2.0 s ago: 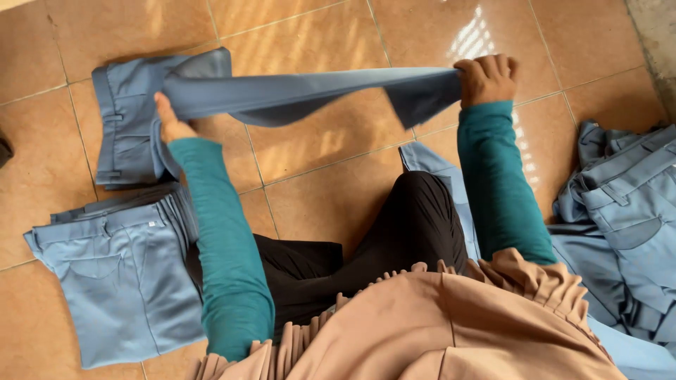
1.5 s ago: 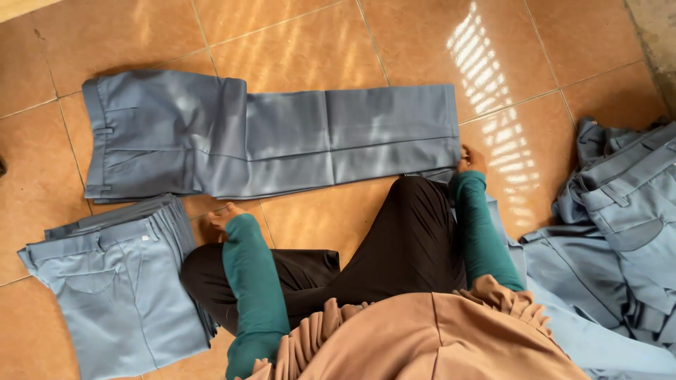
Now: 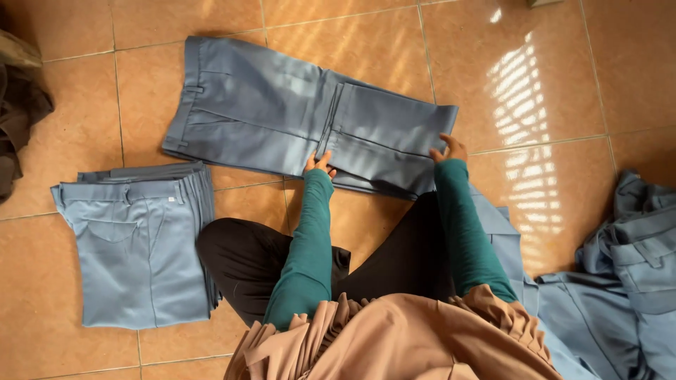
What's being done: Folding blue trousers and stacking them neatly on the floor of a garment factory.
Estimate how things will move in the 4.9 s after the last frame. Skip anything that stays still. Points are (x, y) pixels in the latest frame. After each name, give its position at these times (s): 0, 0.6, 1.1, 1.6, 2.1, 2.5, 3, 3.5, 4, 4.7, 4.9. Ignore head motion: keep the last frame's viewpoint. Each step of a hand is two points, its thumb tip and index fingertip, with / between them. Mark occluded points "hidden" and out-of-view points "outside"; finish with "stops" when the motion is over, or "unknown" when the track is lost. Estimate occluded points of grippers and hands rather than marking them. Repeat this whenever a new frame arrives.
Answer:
blue trousers: (317, 118) (314, 117) (337, 134) (339, 145) (318, 149) (284, 110) (347, 131) (340, 159) (257, 143) (178, 223) (171, 229)
left hand: (329, 152)/(314, 151) (323, 177)/(312, 148) (381, 205)/(366, 197) (305, 189)/(282, 193) (286, 173)/(274, 175) (353, 100)/(337, 86) (340, 174)/(342, 193) (330, 196)/(315, 195) (194, 188)/(184, 179) (193, 280)/(183, 287) (194, 281)/(170, 299)
right hand: (430, 151)/(441, 133) (427, 152)/(437, 150) (368, 115)/(378, 111) (337, 205)/(342, 181) (339, 218)/(328, 182) (337, 191)/(341, 167) (366, 191)/(365, 194) (409, 151)/(408, 153) (303, 64)/(316, 57) (226, 162)/(242, 144) (210, 178)/(228, 157)

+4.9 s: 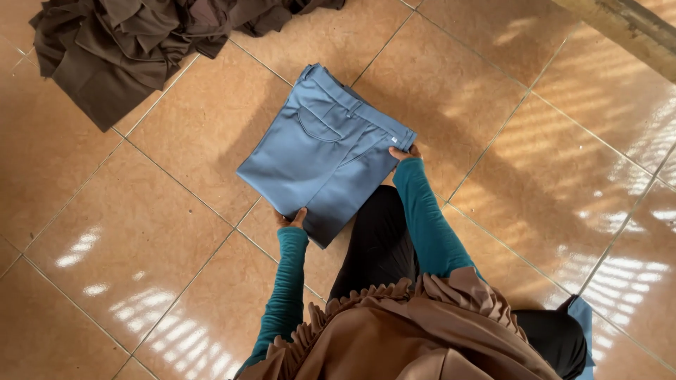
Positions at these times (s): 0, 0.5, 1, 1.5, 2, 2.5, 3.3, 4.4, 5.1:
blue trousers: (324, 153) (436, 178) stops
left hand: (308, 204)/(276, 198) (350, 180)/(337, 155) (372, 175)/(363, 152) (448, 189)/(451, 165) (538, 256)/(554, 238) outside (565, 360)/(564, 343) (609, 376)/(612, 354) (642, 322)/(632, 321)
right hand: (388, 146)/(406, 142) (393, 150)/(416, 127) (377, 163)/(385, 137) (451, 194)/(472, 178) (541, 267)/(571, 266) outside outside outside outside

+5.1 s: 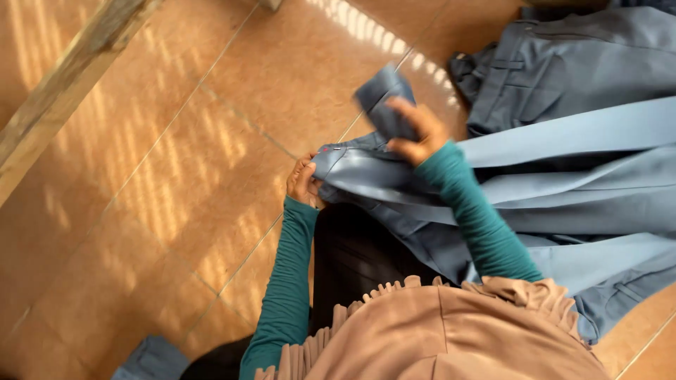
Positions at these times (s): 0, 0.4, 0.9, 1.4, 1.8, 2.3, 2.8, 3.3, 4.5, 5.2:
blue trousers: (475, 179) (465, 199) (461, 200) (439, 187) (378, 148) (288, 199) (278, 205) (236, 226) (160, 262) (238, 232)
left hand: (311, 164)/(313, 169) (298, 193)/(296, 194) (314, 174)/(272, 172) (273, 137)/(222, 137) (162, 125)/(129, 120) (183, 309)/(176, 327) (246, 231)/(258, 225) (155, 287)/(175, 277) (55, 344)/(93, 321) (207, 273)/(174, 279)
right hand: (388, 144)/(393, 104) (345, 194)/(336, 185) (331, 218)/(319, 213) (379, 227)/(397, 218) (365, 165)/(369, 149) (303, 223)/(307, 218) (263, 248)/(276, 243) (308, 206)/(309, 205) (281, 157)/(263, 163) (328, 171)/(337, 150)

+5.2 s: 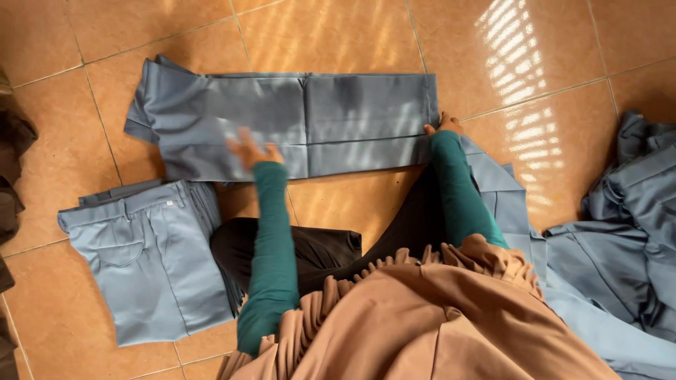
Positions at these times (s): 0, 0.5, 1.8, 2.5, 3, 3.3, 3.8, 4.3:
blue trousers: (290, 125) (290, 121) (293, 119) (343, 114) (337, 114) (331, 116) (306, 144) (321, 120)
left hand: (267, 142)/(241, 126) (317, 168)/(308, 147) (304, 163)/(275, 154) (352, 149)/(361, 150) (292, 153)/(284, 154) (285, 164)/(258, 157) (283, 181)/(283, 183) (368, 139)/(361, 124)
right hand: (424, 126)/(443, 113) (425, 117)/(436, 111) (371, 144)/(391, 127) (350, 109)/(359, 73) (359, 180)/(361, 149) (363, 198)/(354, 158) (364, 186)/(350, 162) (358, 188)/(363, 182)

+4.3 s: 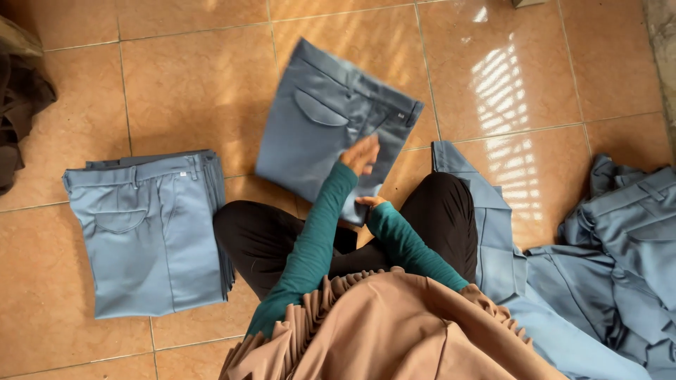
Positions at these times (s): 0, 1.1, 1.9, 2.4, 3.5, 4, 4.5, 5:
blue trousers: (333, 129) (337, 161) (157, 221) (168, 220) (160, 223) stops
left hand: (377, 149)/(371, 135) (330, 194)/(322, 197) (198, 273)/(187, 275) (206, 269)/(194, 287) (220, 191)/(195, 178) (263, 171)/(246, 153) (320, 156)/(310, 137) (405, 146)/(405, 125)
right hand: (356, 200)/(360, 196) (406, 138)/(406, 145) (218, 165)/(219, 144) (213, 176)/(226, 146) (222, 186)/(203, 162) (266, 168)/(263, 143) (324, 155)/(327, 129) (406, 149)/(420, 128)

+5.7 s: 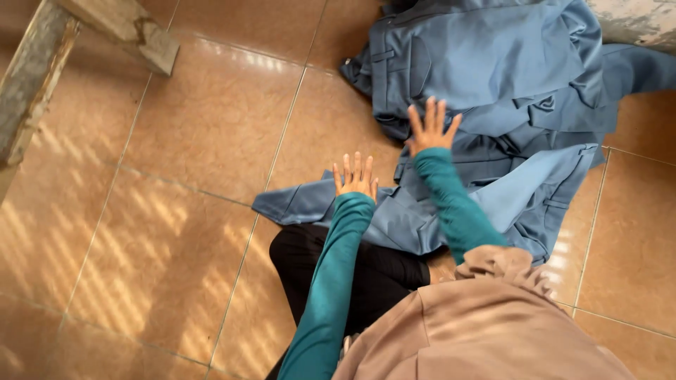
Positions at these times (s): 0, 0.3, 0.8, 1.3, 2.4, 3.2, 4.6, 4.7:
blue trousers: (491, 58) (486, 66) (466, 148) (429, 171) (418, 213) (417, 207) (362, 179) (360, 153)
left hand: (377, 181)/(370, 158) (370, 178)/(359, 164) (361, 194)/(336, 187) (303, 182)/(282, 173) (334, 301)/(345, 291) (333, 291)/(337, 282) (222, 197)/(216, 189) (186, 186)/(187, 170)
right hand: (409, 143)/(409, 107) (437, 108)/(434, 94) (381, 231)/(379, 207) (372, 102)/(370, 96) (382, 180)/(383, 181) (324, 203)/(317, 195) (397, 163)/(401, 151) (390, 109)/(393, 95)

